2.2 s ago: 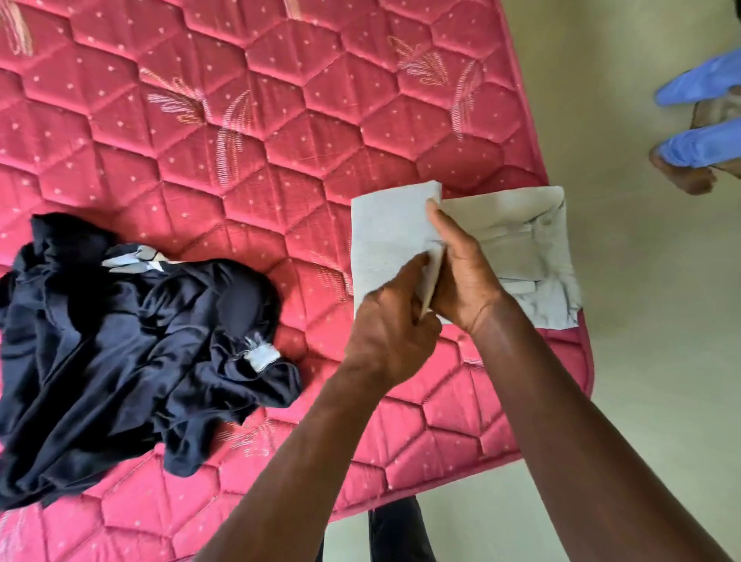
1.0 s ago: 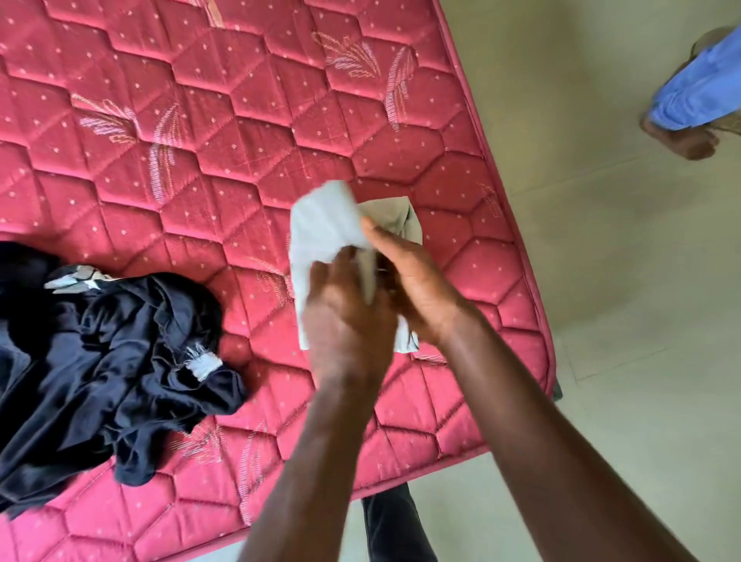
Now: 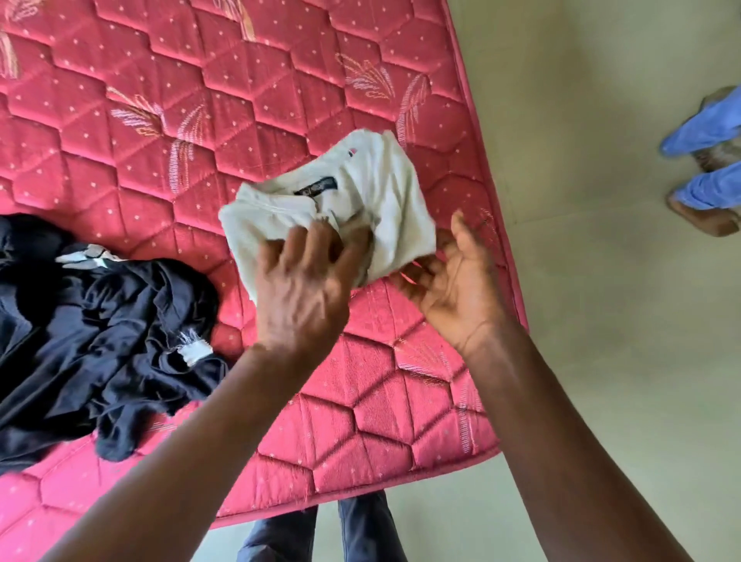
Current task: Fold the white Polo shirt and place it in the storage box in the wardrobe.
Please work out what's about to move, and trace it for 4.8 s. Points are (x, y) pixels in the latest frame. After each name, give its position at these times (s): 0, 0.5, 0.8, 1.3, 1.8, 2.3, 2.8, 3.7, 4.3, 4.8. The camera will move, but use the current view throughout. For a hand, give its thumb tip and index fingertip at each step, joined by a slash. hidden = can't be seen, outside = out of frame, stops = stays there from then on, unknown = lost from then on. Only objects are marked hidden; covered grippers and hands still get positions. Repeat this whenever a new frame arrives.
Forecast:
white polo shirt: (333, 214) (336, 270) (336, 272) (334, 269) (334, 267) (335, 266) (333, 263) stops
left hand: (342, 262)/(354, 228) (342, 331)/(340, 324) (357, 323)/(350, 318) (350, 321)/(360, 299) (346, 316)/(353, 308) (341, 315)/(351, 312) (337, 311)/(346, 311) (350, 290)/(335, 302) (349, 302)/(333, 291) (343, 304)/(339, 291)
right hand: (454, 220)/(416, 231) (371, 316)/(379, 323) (365, 322)/(368, 320) (363, 337)/(364, 328) (357, 331)/(358, 334) (344, 330)/(348, 323) (328, 333)/(328, 314) (366, 289)/(377, 289) (355, 300)/(359, 291) (352, 301)/(354, 291)

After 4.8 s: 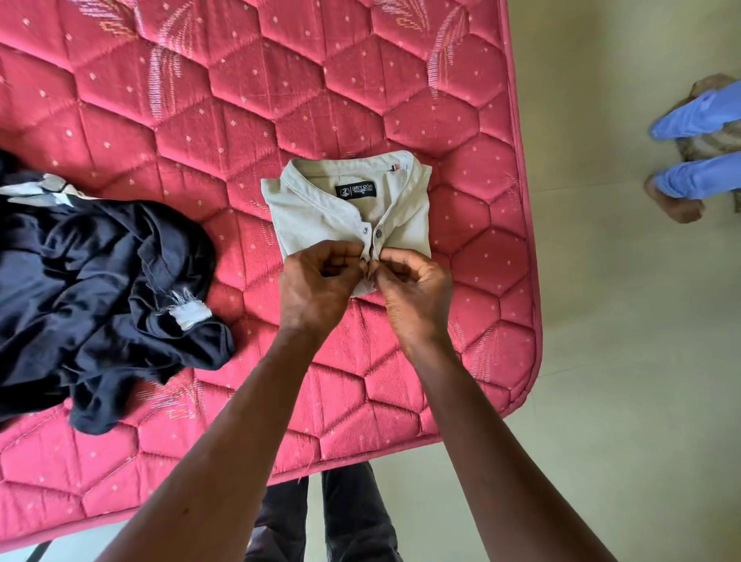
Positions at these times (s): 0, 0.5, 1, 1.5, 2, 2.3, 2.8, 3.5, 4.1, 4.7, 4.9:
white polo shirt: (348, 222) (350, 221) (349, 222) (348, 220) (355, 232) (353, 230) (350, 230) (353, 232) (346, 230) (645, 494) outside
left hand: (364, 268)/(360, 254) (365, 262)/(363, 248) (364, 266)/(362, 241) (350, 248)/(354, 224) (364, 221)/(363, 218) (356, 227)/(352, 212) (355, 221)/(340, 206) (290, 199)/(260, 199) (308, 255)/(293, 254) outside/(632, 556) unknown
right hand: (374, 266)/(375, 255) (377, 267)/(381, 254) (376, 271)/(373, 255) (374, 244)/(385, 233) (382, 239)/(382, 228) (370, 236)/(369, 218) (354, 249)/(359, 230) (429, 253)/(424, 263) (391, 216)/(395, 214) outside unknown

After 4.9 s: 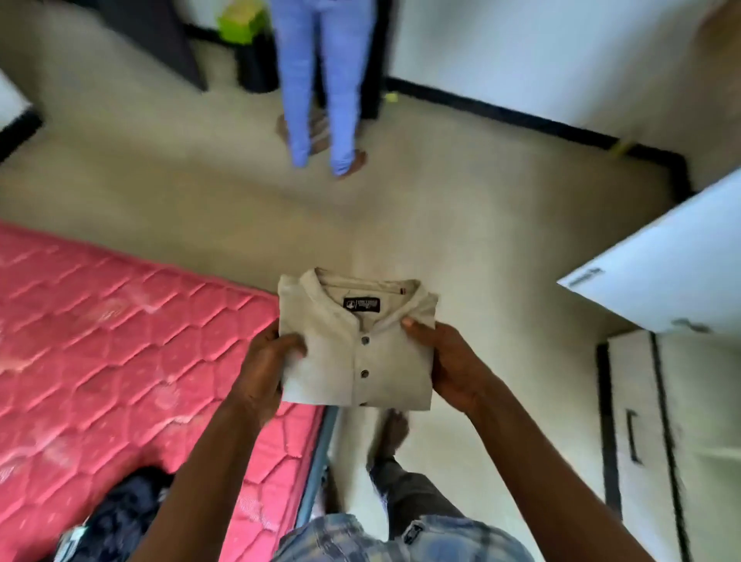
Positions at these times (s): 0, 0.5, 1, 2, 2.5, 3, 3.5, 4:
white polo shirt: (358, 342) (720, 366) outside outside outside outside outside outside
left hand: (305, 355)/(317, 330) outside/(730, 335) outside unknown
right hand: (405, 323)/(390, 322) outside outside outside outside outside outside unknown

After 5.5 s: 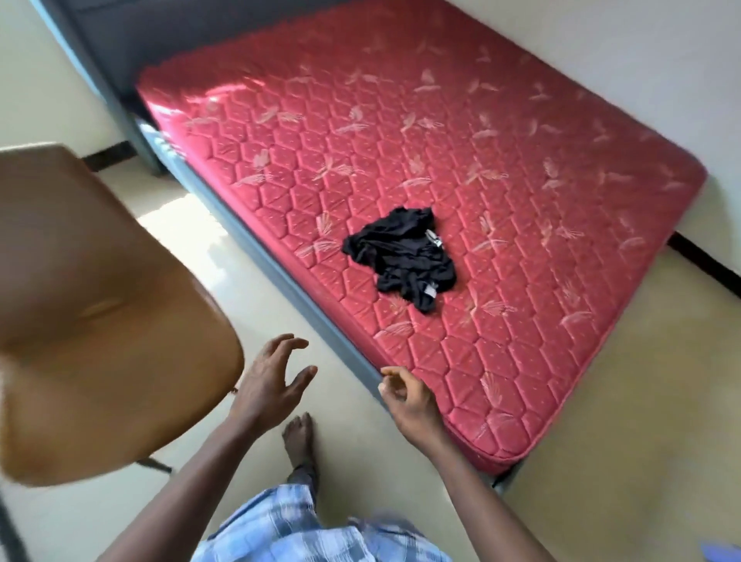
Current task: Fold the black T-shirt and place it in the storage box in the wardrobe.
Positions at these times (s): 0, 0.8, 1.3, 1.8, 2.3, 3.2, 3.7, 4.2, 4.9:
black T-shirt: (403, 255) (403, 255) (412, 238) (440, 214) (478, 199) (523, 175) (501, 176) (523, 159) (537, 159)
left hand: (313, 370)/(306, 347) (391, 245)/(386, 238) (425, 213)/(428, 212) (426, 199)/(429, 189) (440, 213)/(437, 218) (512, 200)/(505, 181) (502, 152)/(504, 123) (460, 139)/(463, 162) (518, 67)/(510, 73)
right hand: (381, 389)/(380, 376) (418, 287)/(428, 279) (439, 234)/(436, 240) (479, 182)/(474, 184) (511, 143)/(512, 112) (591, 86)/(624, 54) (682, 112)/(665, 139) (704, 120)/(685, 127) (682, 190)/(692, 181)

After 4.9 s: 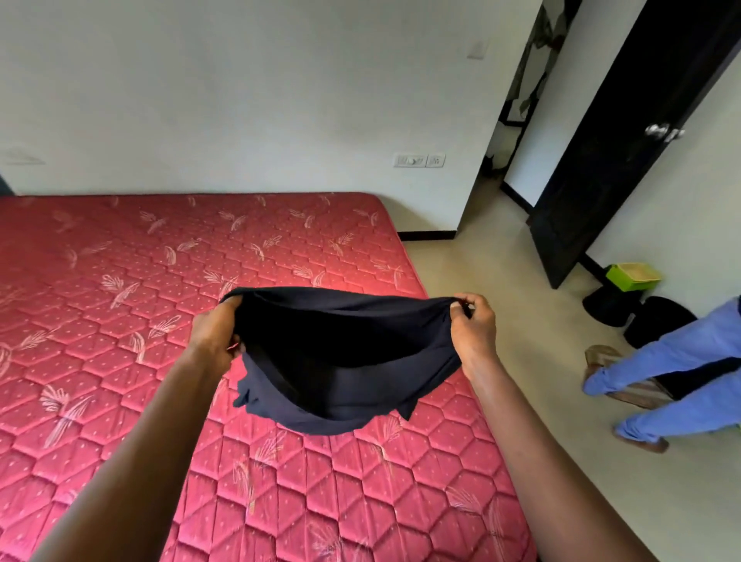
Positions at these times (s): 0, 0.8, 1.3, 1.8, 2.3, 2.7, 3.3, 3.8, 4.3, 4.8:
black T-shirt: (342, 359) (415, 383) (432, 369) (469, 415) (486, 470) (321, 474) (281, 464) (271, 464) stops
left hand: (244, 299)/(241, 308) (242, 339)/(255, 331) (271, 298)/(276, 287) (317, 373)/(348, 375) (318, 526)/(339, 516) (163, 552)/(175, 534) (148, 527)/(154, 517) (149, 517)/(143, 512) (186, 474)/(177, 475) (170, 477)/(164, 481)
right hand: (454, 306)/(454, 298) (553, 324)/(545, 307) (571, 317)/(573, 314) (617, 337)/(619, 328) (501, 298)/(501, 285) (352, 340)/(343, 341) (283, 374)/(278, 365) (275, 364)/(271, 350) (255, 381)/(252, 377) (251, 373)/(250, 372)

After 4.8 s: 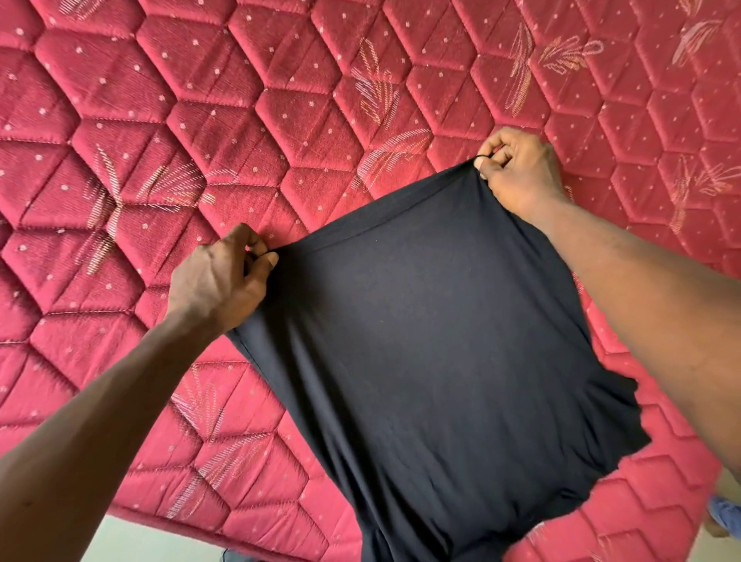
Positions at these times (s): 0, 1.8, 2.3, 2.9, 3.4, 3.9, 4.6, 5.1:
black T-shirt: (434, 365) (433, 402) (436, 398) (474, 408) (495, 364) (484, 345) (488, 346) (524, 379)
right hand: (480, 163)/(482, 160) outside outside (485, 561)/(476, 558) (554, 479)/(568, 462) (423, 464)/(435, 429) (524, 541)/(532, 536) (503, 534)/(507, 537)

